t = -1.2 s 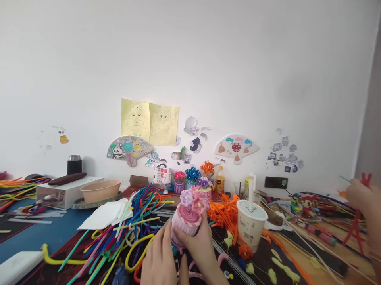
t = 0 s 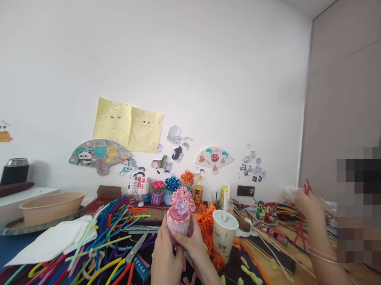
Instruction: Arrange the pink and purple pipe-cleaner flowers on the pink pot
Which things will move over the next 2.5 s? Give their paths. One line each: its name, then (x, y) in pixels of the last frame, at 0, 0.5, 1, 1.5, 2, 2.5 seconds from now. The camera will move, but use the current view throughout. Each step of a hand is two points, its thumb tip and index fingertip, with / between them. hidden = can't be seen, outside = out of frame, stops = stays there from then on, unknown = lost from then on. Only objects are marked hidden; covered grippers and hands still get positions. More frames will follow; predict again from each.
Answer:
left hand: (176, 238)/(168, 216) (179, 236)/(167, 218) (173, 228)/(169, 220) (164, 234)/(169, 237) (177, 244)/(169, 224) (171, 239)/(165, 223)
right hand: (175, 234)/(185, 211) (185, 229)/(189, 208) (174, 235)/(185, 210) (177, 228)/(189, 211) (176, 229)/(187, 211) (188, 225)/(183, 212)

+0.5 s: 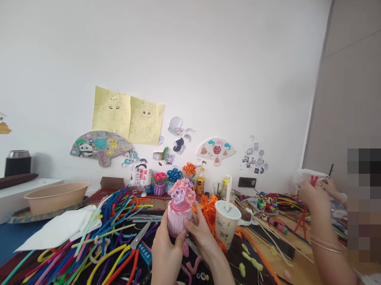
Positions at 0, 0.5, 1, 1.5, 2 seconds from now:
left hand: (181, 226)/(169, 208) (175, 218)/(172, 210) (167, 224)/(172, 226) (179, 232)/(171, 214) (174, 229)/(167, 213)
right hand: (188, 219)/(191, 199) (176, 225)/(187, 201) (179, 218)/(191, 201) (178, 219)/(189, 201) (190, 215)/(186, 203)

